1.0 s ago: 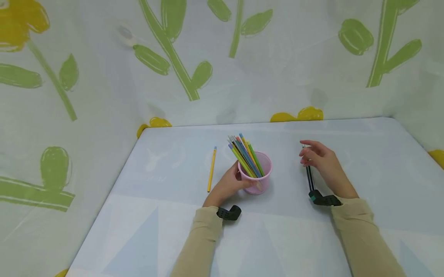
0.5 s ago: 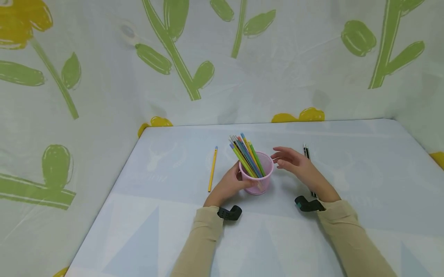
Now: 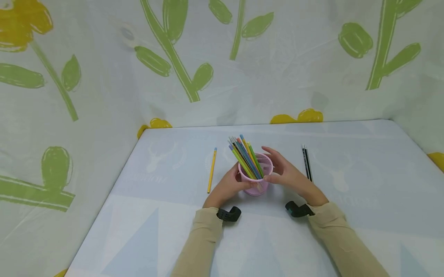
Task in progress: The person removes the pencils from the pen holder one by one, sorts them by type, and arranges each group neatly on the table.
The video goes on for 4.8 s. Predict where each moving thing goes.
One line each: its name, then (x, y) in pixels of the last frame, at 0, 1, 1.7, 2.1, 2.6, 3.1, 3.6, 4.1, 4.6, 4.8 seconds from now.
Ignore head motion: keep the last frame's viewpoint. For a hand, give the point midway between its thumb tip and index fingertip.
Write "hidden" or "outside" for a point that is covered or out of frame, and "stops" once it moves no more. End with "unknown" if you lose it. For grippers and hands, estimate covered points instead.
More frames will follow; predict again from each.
neon yellow pencil with blue eraser: (242, 162) (242, 162) (239, 160) (235, 161) (219, 162) (197, 164) (205, 165) (211, 167) stops
left hand: (252, 172) (243, 160) (240, 159) (231, 157) (209, 154) (190, 151) (201, 152) (209, 158) (211, 161) (210, 162)
right hand: (262, 163) (255, 170) stops

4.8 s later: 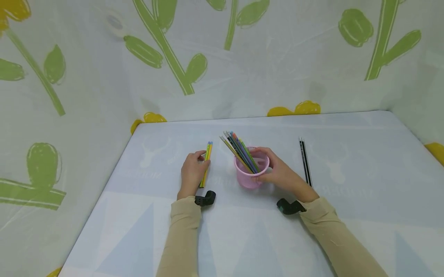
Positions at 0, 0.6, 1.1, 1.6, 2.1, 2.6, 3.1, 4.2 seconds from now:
left hand: (206, 156) (206, 149) (220, 150) (236, 155) (239, 155) stops
right hand: (252, 164) (252, 165) (251, 165) (252, 164) (252, 163) (262, 155) (265, 144) (245, 159)

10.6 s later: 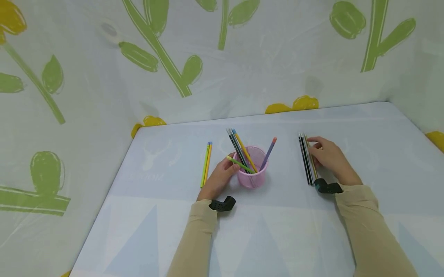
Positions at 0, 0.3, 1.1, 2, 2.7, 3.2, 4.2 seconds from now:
green pencil: (239, 164) (239, 164) (239, 164) (239, 164) (237, 160) (221, 154) (196, 156)
left hand: (239, 158) (239, 158) (239, 157) (235, 153) (232, 156) (206, 147) (180, 146)
right hand: (308, 144) (297, 141) (262, 150) (250, 158) stops

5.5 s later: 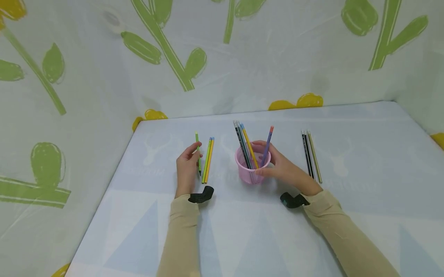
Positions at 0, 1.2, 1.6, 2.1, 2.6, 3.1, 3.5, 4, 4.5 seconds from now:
green pencil: (198, 157) (207, 154) (207, 155) stops
left hand: (197, 147) (211, 152) (211, 152) (210, 151) (210, 147) (223, 145) (230, 144) (238, 149) (242, 154)

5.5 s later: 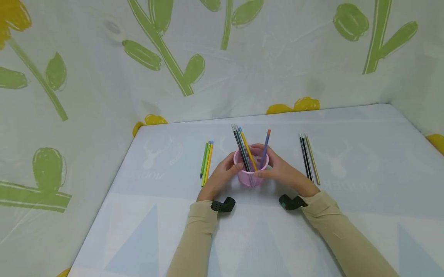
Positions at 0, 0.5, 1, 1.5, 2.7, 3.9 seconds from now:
purple pencil with orange eraser: (265, 148) (263, 148) (261, 149) (262, 149) (255, 148) (246, 149)

